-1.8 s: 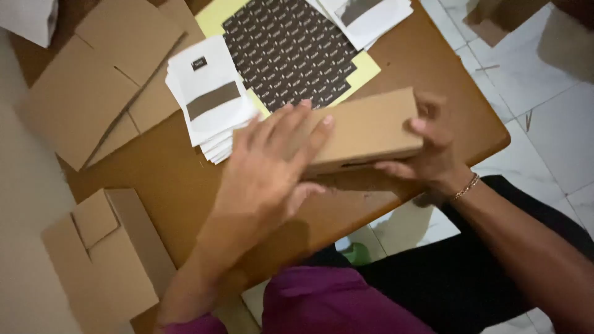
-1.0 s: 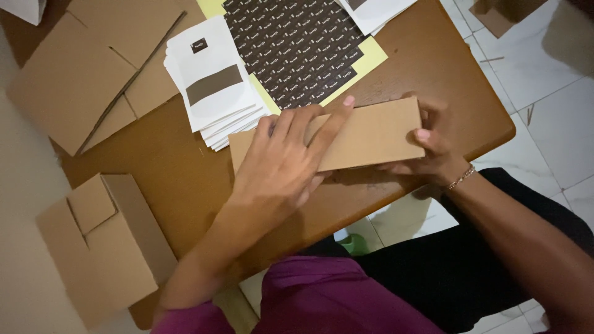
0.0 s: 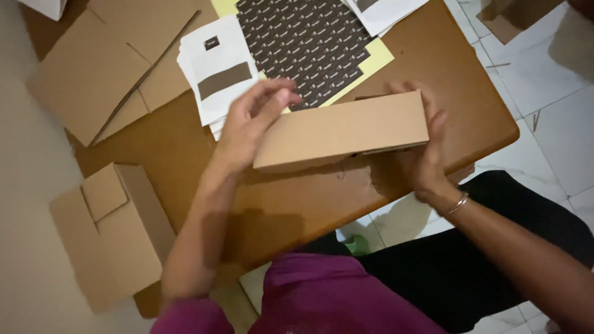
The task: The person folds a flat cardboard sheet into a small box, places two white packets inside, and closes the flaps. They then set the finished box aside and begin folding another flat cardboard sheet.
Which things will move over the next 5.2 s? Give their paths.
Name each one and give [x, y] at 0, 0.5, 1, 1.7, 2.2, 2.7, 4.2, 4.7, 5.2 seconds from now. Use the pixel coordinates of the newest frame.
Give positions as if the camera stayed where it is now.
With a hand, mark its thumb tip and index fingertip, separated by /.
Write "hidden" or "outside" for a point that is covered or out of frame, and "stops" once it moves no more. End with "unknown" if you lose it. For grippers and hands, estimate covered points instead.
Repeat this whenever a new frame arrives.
folded cardboard box: [341, 132] [347, 131] [338, 135] [105, 253] [57, 269] [69, 258] [72, 246] stops
left hand: [285, 96]/[294, 81] [296, 103]/[305, 92] [309, 181]/[302, 99] [62, 329]/[18, 310] [120, 293]/[44, 286] [137, 279]/[92, 250] unknown
right hand: [444, 116]/[407, 82] [433, 125]/[409, 99] [561, 63]/[565, 37] [371, 152]/[343, 126] [372, 151]/[353, 134] [363, 174]/[345, 151] [364, 204]/[360, 217] [348, 254]/[347, 251] [293, 224]/[288, 224]

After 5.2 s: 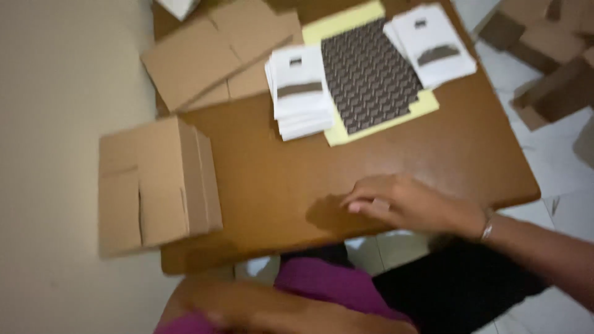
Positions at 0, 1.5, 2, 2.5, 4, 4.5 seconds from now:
white packet with window: [299, 81] [318, 75] [382, 142] [381, 159] [378, 171] [391, 167]
right hand: [350, 206]/[343, 207] [380, 122]/[375, 102] [396, 134]/[402, 123] [392, 145]/[392, 142] [389, 136]/[391, 132] [406, 134]/[412, 139]

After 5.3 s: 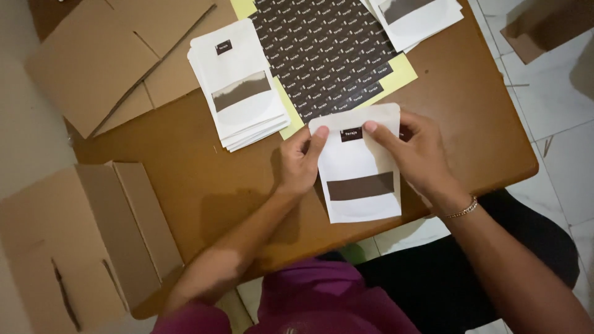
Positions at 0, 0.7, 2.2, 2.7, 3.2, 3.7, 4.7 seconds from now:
white packet with window: [358, 165] [334, 122] [319, 48] stops
foldable cardboard box sheet: [116, 51] [116, 51] [30, 65] outside [279, 60] [381, 76] [509, 153]
left hand: [316, 130]/[316, 157] [317, 138]/[310, 120] outside outside [73, 113]/[79, 89] [222, 75]/[143, 37] [393, 201]/[426, 154]
right hand: [361, 125]/[369, 120] [353, 154]/[354, 138] [362, 102]/[372, 77] [352, 116]/[359, 71] [441, 98]/[427, 89] [514, 115]/[511, 77] outside

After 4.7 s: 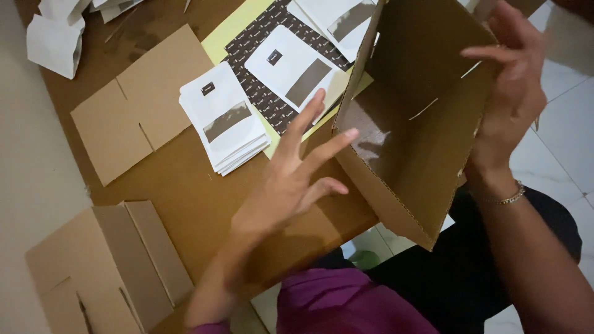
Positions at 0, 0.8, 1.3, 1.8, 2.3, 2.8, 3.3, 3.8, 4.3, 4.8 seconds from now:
foldable cardboard box sheet: [418, 121] [395, 99] [384, 104] [371, 103] [349, 98] [361, 96] [361, 104] [355, 123] [333, 127] [340, 140]
left hand: [350, 183]/[350, 134] [308, 158]/[295, 140] [275, 128]/[266, 133] [296, 132]/[251, 94] [305, 131]/[241, 96] [295, 129]/[254, 101] [263, 130]/[261, 101] [317, 176]/[329, 169] [288, 244]/[296, 215] [285, 219]/[293, 200]
right hand: [523, 61]/[474, 43] [509, 95]/[469, 57] [420, 198]/[428, 156] [431, 152]/[426, 120] [386, 163]/[375, 127] [446, 65]/[470, 16] [445, 69]/[462, 22] [453, 59]/[453, 56] [441, 69]/[438, 62] [521, 97]/[453, 134]

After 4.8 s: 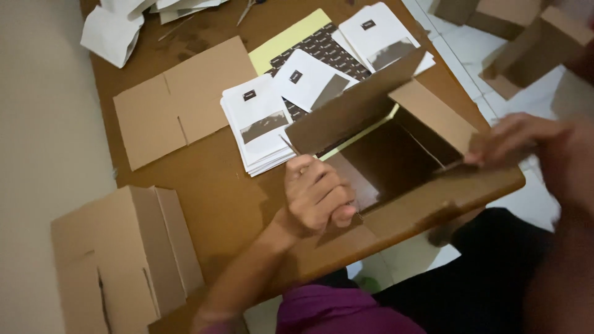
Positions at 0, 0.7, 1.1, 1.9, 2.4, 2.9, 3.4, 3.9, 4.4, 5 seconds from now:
foldable cardboard box sheet: [385, 153] [410, 135] [412, 138] [397, 137] [383, 132] [385, 129] [389, 131] [400, 135] [389, 127] [387, 132]
left hand: [350, 210]/[345, 199] [307, 191]/[316, 195] [334, 214]/[348, 187] [295, 173]/[319, 117] [309, 156]/[317, 95] [312, 144]/[319, 96] [304, 144]/[323, 102] [333, 164]/[340, 162] [321, 121]/[309, 141] [351, 145]/[342, 119]
right hand: [571, 132]/[494, 161] [476, 144]/[511, 93] [436, 145]/[443, 110] [436, 146]/[468, 94] [420, 168]/[419, 125] [393, 171]/[381, 133] [393, 162]/[397, 140] [414, 142]/[425, 151] [544, 118]/[486, 167] [453, 141]/[436, 156]

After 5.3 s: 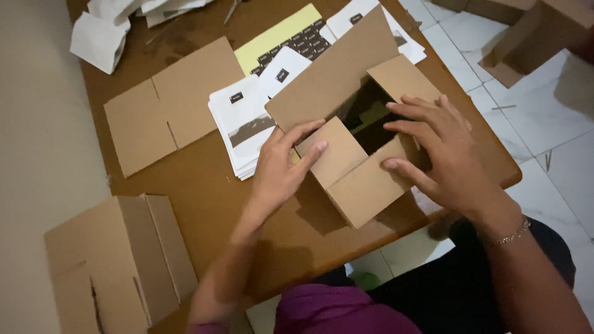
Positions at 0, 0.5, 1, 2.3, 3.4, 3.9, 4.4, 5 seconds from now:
foldable cardboard box sheet: [365, 125] [377, 134] [377, 137] [396, 202] [372, 203] [377, 203] [372, 204] [372, 198]
left hand: [323, 145]/[323, 123] [320, 147]/[316, 108] [345, 183]/[349, 138] [378, 168]/[363, 130] [383, 171]/[376, 130] [372, 132]/[366, 128] [381, 138]/[372, 129] [386, 159]/[392, 127]
right hand: [385, 164]/[388, 128] [394, 150]/[390, 109] [382, 149]/[403, 125] [496, 178]/[491, 176] [386, 178]/[372, 105] [404, 156]/[385, 111] [357, 174]/[350, 162] [418, 158]/[415, 153]

